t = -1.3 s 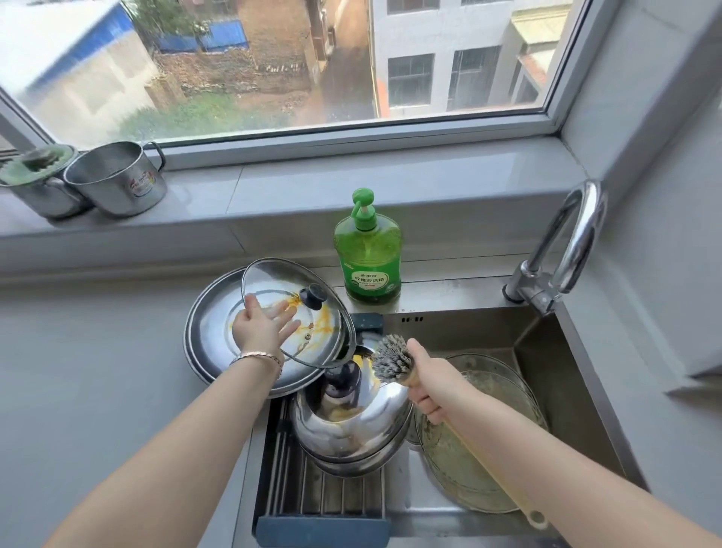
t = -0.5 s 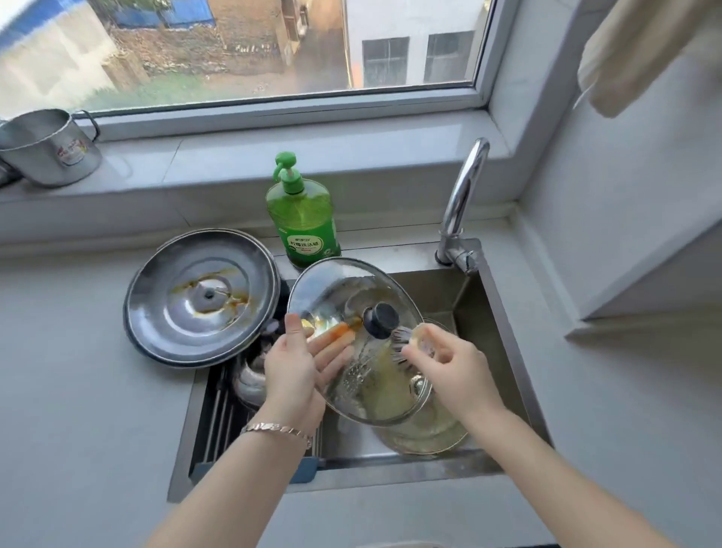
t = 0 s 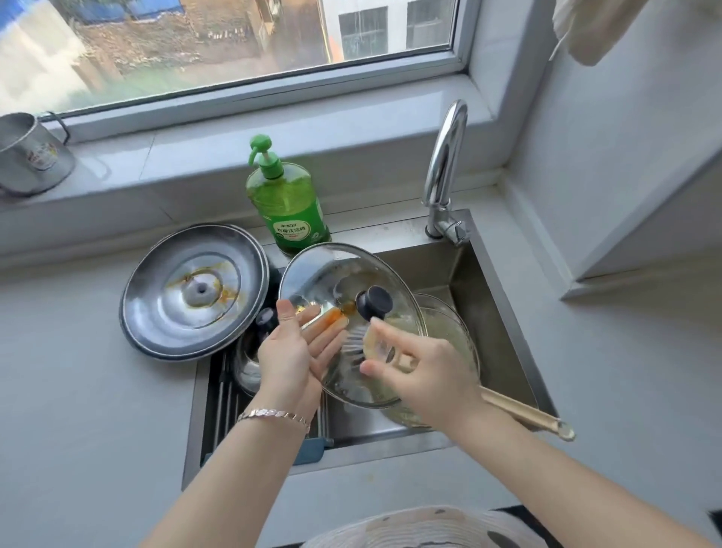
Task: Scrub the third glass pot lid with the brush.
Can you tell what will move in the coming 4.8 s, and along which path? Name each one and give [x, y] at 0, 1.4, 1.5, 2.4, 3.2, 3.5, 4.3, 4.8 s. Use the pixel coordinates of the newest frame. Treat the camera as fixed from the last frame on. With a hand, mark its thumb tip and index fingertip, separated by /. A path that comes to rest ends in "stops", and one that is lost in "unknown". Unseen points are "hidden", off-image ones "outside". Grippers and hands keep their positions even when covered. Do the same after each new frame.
glass pot lid with black knob: [353, 324] [359, 347] [362, 348] [363, 347] [364, 362] [367, 368] [365, 349] [368, 351]
long-handled beige dish brush: [378, 348] [412, 324] [412, 324] [410, 325] [378, 318] [366, 309] [355, 337] [368, 323]
left hand: [284, 296]/[322, 308] [323, 292]/[345, 320] [316, 292]/[340, 319] [339, 294]/[354, 323] [348, 314]/[355, 342] [347, 319]/[355, 351] [323, 302]/[345, 334] [320, 313]/[348, 332]
right hand: [360, 362]/[366, 318] [405, 310]/[401, 313] [407, 316]/[411, 317] [406, 311]/[404, 315] [366, 323]/[379, 282] [350, 314]/[364, 269] [333, 344]/[342, 297] [354, 319]/[360, 281]

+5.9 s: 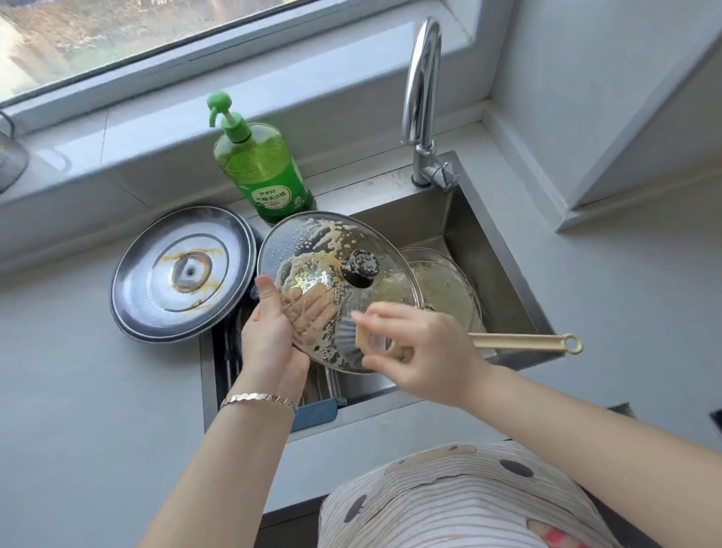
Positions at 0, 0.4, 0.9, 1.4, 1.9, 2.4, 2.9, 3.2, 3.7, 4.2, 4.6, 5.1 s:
glass pot lid with black knob: [340, 292] [332, 286] [345, 314] [365, 318] [339, 281] [348, 290] [354, 291] [336, 278] [335, 283] [362, 309] [361, 319] [331, 285]
long-handled beige dish brush: [367, 337] [415, 316] [442, 267] [407, 265] [404, 278] [395, 298] [428, 284] [420, 295] [386, 324] [420, 288] [450, 283] [394, 345]
left hand: [267, 272]/[302, 285] [251, 271]/[295, 285] [271, 266]/[303, 295] [317, 260]/[334, 273] [276, 279]/[324, 275] [281, 278]/[332, 287] [287, 279]/[336, 288] [268, 275]/[317, 276] [250, 281]/[305, 287] [274, 281]/[324, 300] [268, 285]/[316, 302] [247, 278]/[298, 289]
right hand: [360, 355]/[348, 316] [408, 326]/[403, 283] [430, 262]/[438, 255] [373, 293]/[389, 299] [388, 276]/[414, 248] [381, 304]/[394, 255] [426, 271]/[435, 251] [412, 288]/[421, 262] [380, 336]/[377, 294] [418, 299]/[408, 258] [446, 282]/[440, 252] [397, 365]/[383, 322]

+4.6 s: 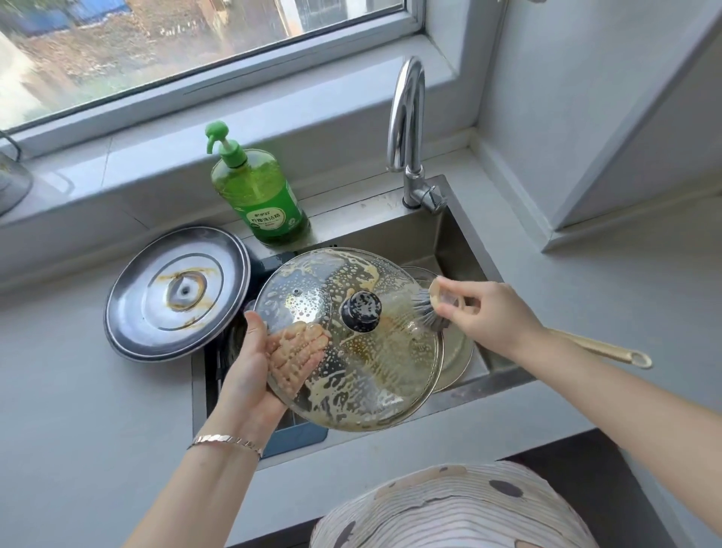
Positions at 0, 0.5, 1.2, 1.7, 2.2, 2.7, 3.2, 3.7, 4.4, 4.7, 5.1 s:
glass pot lid with black knob: [349, 338] [320, 304] [356, 280] [378, 299] [387, 337] [364, 353] [358, 346] [368, 354] [386, 359] [385, 355] [379, 361]
long-handled beige dish brush: [435, 302] [380, 363] [471, 291] [486, 281] [491, 283] [393, 339] [381, 337] [365, 335] [394, 287] [357, 284] [340, 298]
left hand: [258, 304]/[305, 321] [238, 297]/[288, 307] [350, 317]/[344, 329] [359, 377]/[365, 304] [330, 387]/[334, 316] [331, 399]/[326, 323] [334, 391]/[320, 311] [340, 396]/[334, 318] [347, 395]/[346, 318] [359, 392]/[352, 318] [339, 396]/[353, 333]
right hand: [432, 301]/[426, 272] [382, 383]/[369, 340] [448, 282]/[448, 305] [428, 317]/[432, 304] [447, 325]/[443, 321] [417, 356]/[390, 334] [406, 350]/[387, 336] [386, 354]/[366, 337] [407, 306]/[396, 287] [369, 306]/[359, 282] [362, 319]/[340, 300]

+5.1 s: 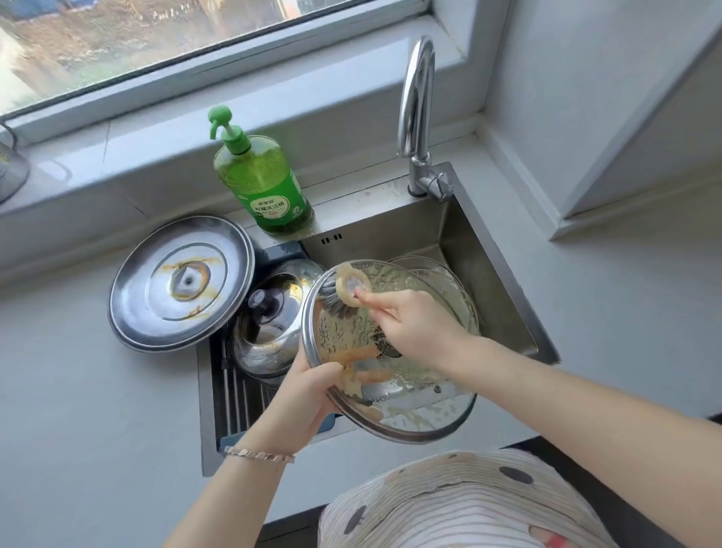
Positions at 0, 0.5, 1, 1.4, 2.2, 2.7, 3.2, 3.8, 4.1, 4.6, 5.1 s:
glass pot lid with black knob: [390, 350] [357, 343] [352, 340] [353, 326] [329, 311] [328, 309] [326, 317] [334, 323] [337, 330] [335, 316] [337, 322]
long-handled beige dish brush: [350, 287] [333, 363] [369, 335] [326, 346] [375, 367] [373, 335] [404, 315] [402, 297] [400, 291] [398, 293] [354, 244]
left hand: [350, 385]/[363, 322] [319, 394]/[336, 330] [315, 381]/[312, 297] [287, 301]/[292, 291] [263, 281]/[286, 305] [264, 285]/[286, 307] [266, 293]/[285, 312] [282, 298]/[292, 316] [284, 310]/[299, 331] [289, 304]/[296, 334] [296, 288]/[304, 320]
right hand: [372, 308]/[349, 289] [365, 384]/[332, 367] [396, 348]/[367, 331] [356, 358]/[323, 342] [405, 369]/[370, 358] [402, 344]/[369, 331] [434, 324]/[399, 307] [431, 310]/[401, 297] [427, 306]/[398, 290] [416, 318]/[397, 290] [373, 269]/[358, 244]

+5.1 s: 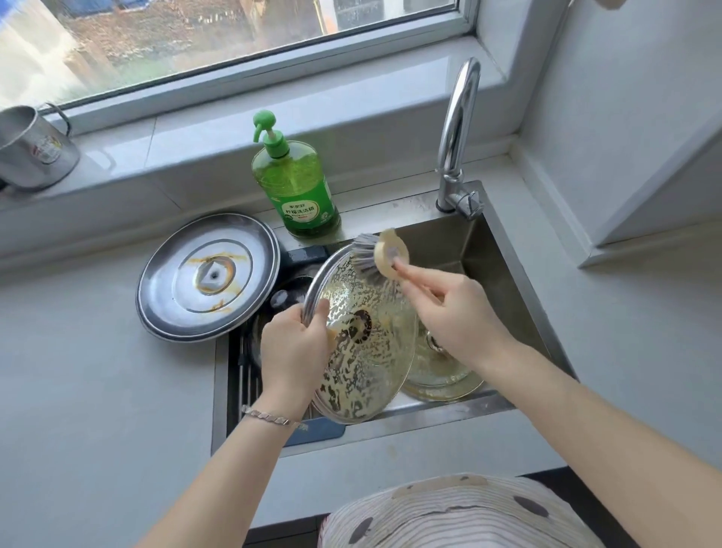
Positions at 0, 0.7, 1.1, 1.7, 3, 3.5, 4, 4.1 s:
glass pot lid with black knob: [361, 330] [365, 341] [369, 332] [360, 297] [379, 305] [375, 304] stops
long-handled beige dish brush: [387, 254] [420, 257] [429, 246] [452, 258] [454, 248] [411, 266] [457, 260] [450, 238]
left hand: [324, 293]/[329, 324] [336, 312]/[329, 341] [328, 307]/[329, 329] [292, 308]/[297, 307] [343, 305]/[346, 306] [341, 291]/[344, 294] [345, 273]/[334, 292] [342, 271]/[332, 288]
right hand: [403, 281]/[390, 255] [432, 281]/[419, 262] [446, 269]/[436, 247] [427, 279]/[437, 260] [468, 284]/[470, 250] [430, 302]/[418, 273] [465, 277]/[455, 261] [466, 267]/[456, 246]

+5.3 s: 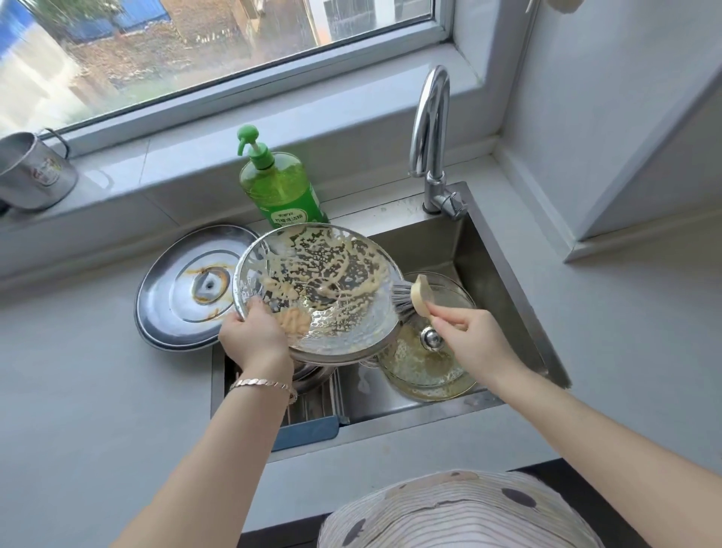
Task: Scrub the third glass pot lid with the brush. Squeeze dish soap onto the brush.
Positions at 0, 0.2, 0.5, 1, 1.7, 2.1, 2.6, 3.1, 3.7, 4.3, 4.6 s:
glass pot lid with black knob: [319, 293] [315, 286] [308, 289] [294, 286] [327, 277] [427, 302] [464, 321] [460, 320] [422, 304] hidden hidden
long-handled beige dish brush: [416, 296] [365, 335] [366, 314] [352, 315] [455, 289] [502, 278] [499, 277] [484, 276] [333, 207] [272, 184] [274, 184]
left hand: [251, 298]/[263, 305] [260, 302]/[256, 298] [273, 327]/[266, 321] [285, 329]/[276, 327] [305, 315]/[284, 303] [381, 298]/[385, 301] [428, 322]/[427, 319] [431, 321]/[408, 306] [244, 139]/[246, 119] [271, 125]/[274, 143] [269, 126]/[277, 148]
right hand: [434, 316]/[421, 298] [385, 360]/[365, 333] [385, 341]/[369, 314] [373, 341]/[353, 319] [467, 304]/[457, 289] [515, 299]/[506, 283] [515, 297]/[500, 280] [499, 294]/[486, 276] [338, 213]/[336, 233] [283, 190]/[280, 207] [283, 191]/[281, 208]

